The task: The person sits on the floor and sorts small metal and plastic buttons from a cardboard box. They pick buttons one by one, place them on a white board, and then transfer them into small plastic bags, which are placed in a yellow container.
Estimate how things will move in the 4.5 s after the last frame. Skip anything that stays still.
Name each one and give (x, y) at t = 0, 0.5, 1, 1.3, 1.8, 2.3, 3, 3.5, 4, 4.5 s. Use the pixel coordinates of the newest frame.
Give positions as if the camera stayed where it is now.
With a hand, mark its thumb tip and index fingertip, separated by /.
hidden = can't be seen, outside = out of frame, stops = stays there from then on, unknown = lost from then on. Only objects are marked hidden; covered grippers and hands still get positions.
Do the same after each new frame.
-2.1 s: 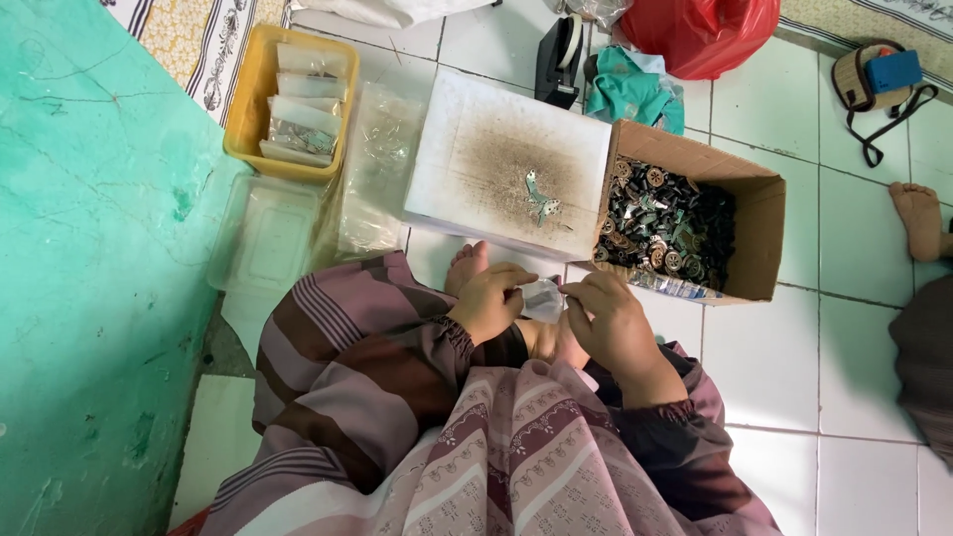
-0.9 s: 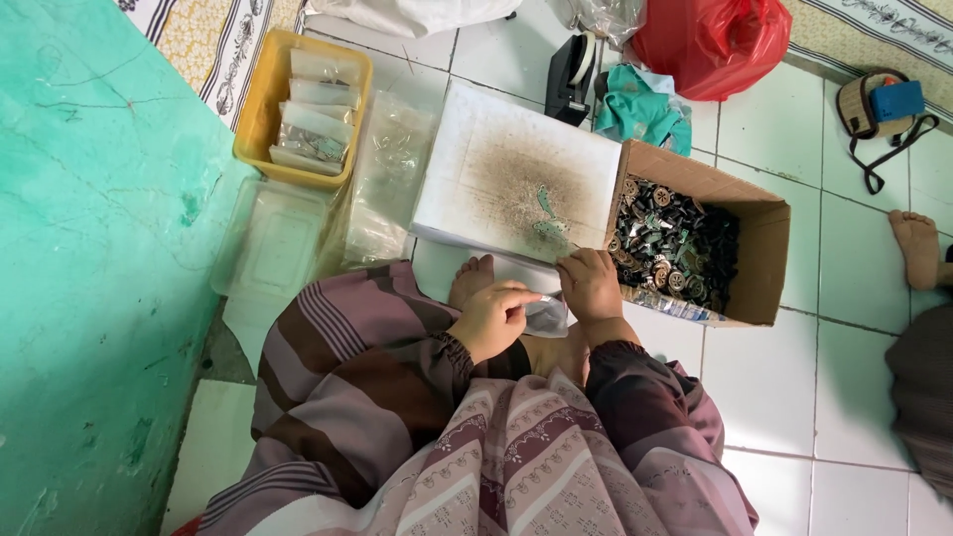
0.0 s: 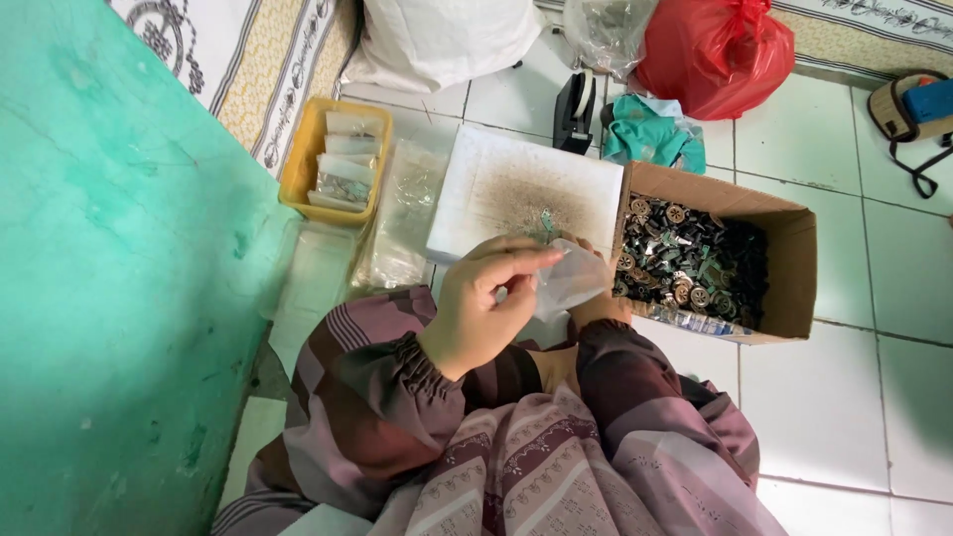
small clear plastic bag: (569, 278) (551, 222) (551, 281) (553, 275) (500, 319) (504, 324) (560, 354) (639, 433) (613, 340) (578, 261)
small greenish metal piece: (546, 223) (567, 256) (590, 244) hidden hidden hidden hidden hidden hidden hidden
small greenish metal piece: (552, 237) (552, 237) (552, 237) (552, 237) (529, 232) (562, 260) hidden hidden hidden hidden
left hand: (527, 272)/(557, 249) (522, 198)/(554, 175) (558, 230)/(578, 214) (517, 264)/(551, 239) (471, 309)/(492, 290) (476, 317)/(497, 293) (520, 340)/(543, 347) (595, 423)/(588, 422) (594, 283)/(605, 271) (539, 283)/(541, 282)
right hand: (558, 269)/(554, 241) (573, 263)/(572, 260) (596, 233)/(604, 212) (582, 221)/(584, 212) (517, 263)/(529, 235) (572, 266)/(564, 263) (587, 370)/(594, 362) (670, 428)/(667, 431) (674, 299)/(677, 293) (599, 298)/(597, 297)

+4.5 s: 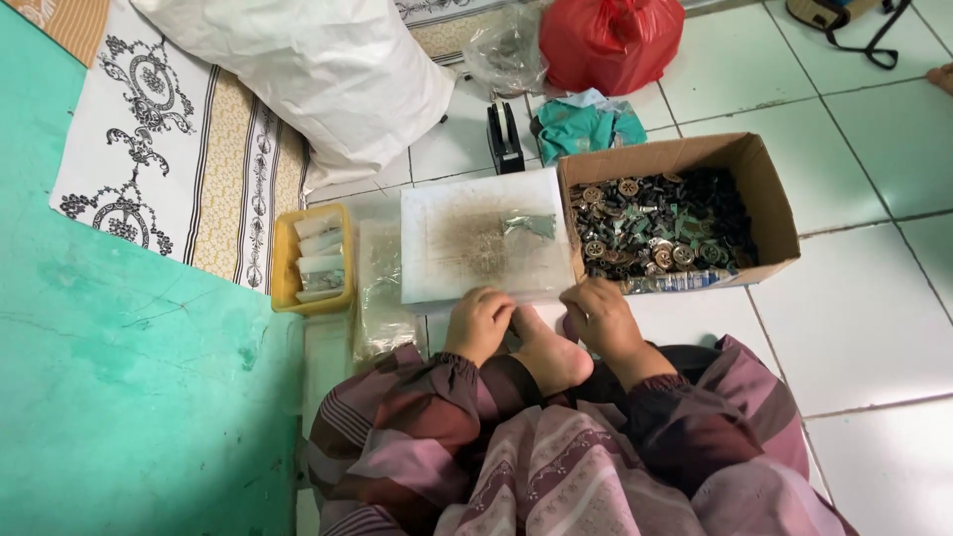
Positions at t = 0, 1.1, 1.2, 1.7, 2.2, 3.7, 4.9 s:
left hand: (508, 297)/(508, 296) (533, 309)/(539, 286) (535, 309)/(538, 292) (531, 307)/(530, 305) (525, 309)/(520, 306) (519, 312)/(517, 314) (528, 305)/(520, 309)
right hand: (566, 291)/(562, 291) (569, 299)/(568, 288) (567, 300)/(567, 293) (573, 307)/(563, 297) (569, 306)/(565, 297) (568, 300)/(574, 293) (553, 315)/(555, 289)

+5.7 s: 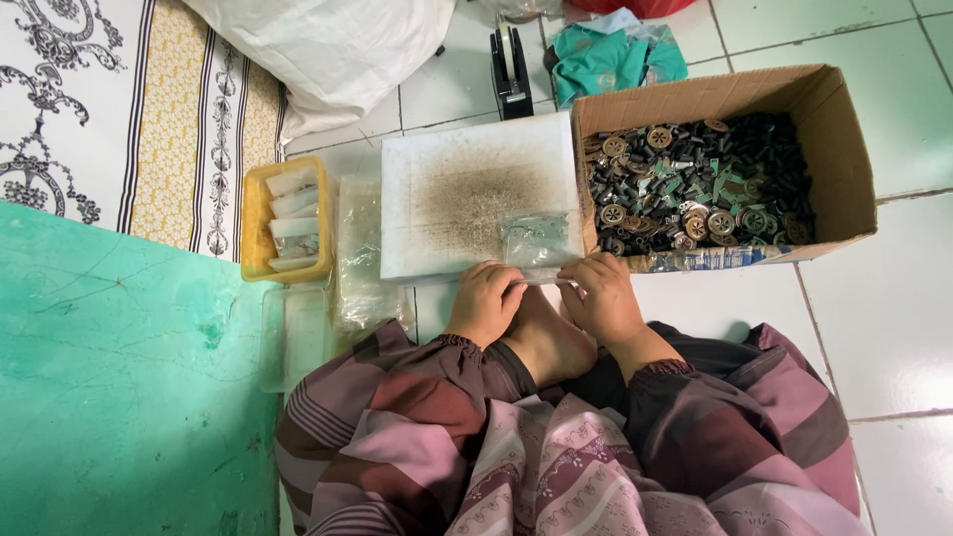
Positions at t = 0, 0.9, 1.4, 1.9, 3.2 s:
left hand: (521, 279)/(517, 276) (519, 265)/(518, 243) (516, 263)/(521, 238) (533, 282)/(531, 259) (523, 262)/(521, 260)
right hand: (563, 279)/(560, 276) (568, 269)/(565, 243) (571, 257)/(580, 243) (574, 258)/(586, 245) (554, 250)/(552, 250)

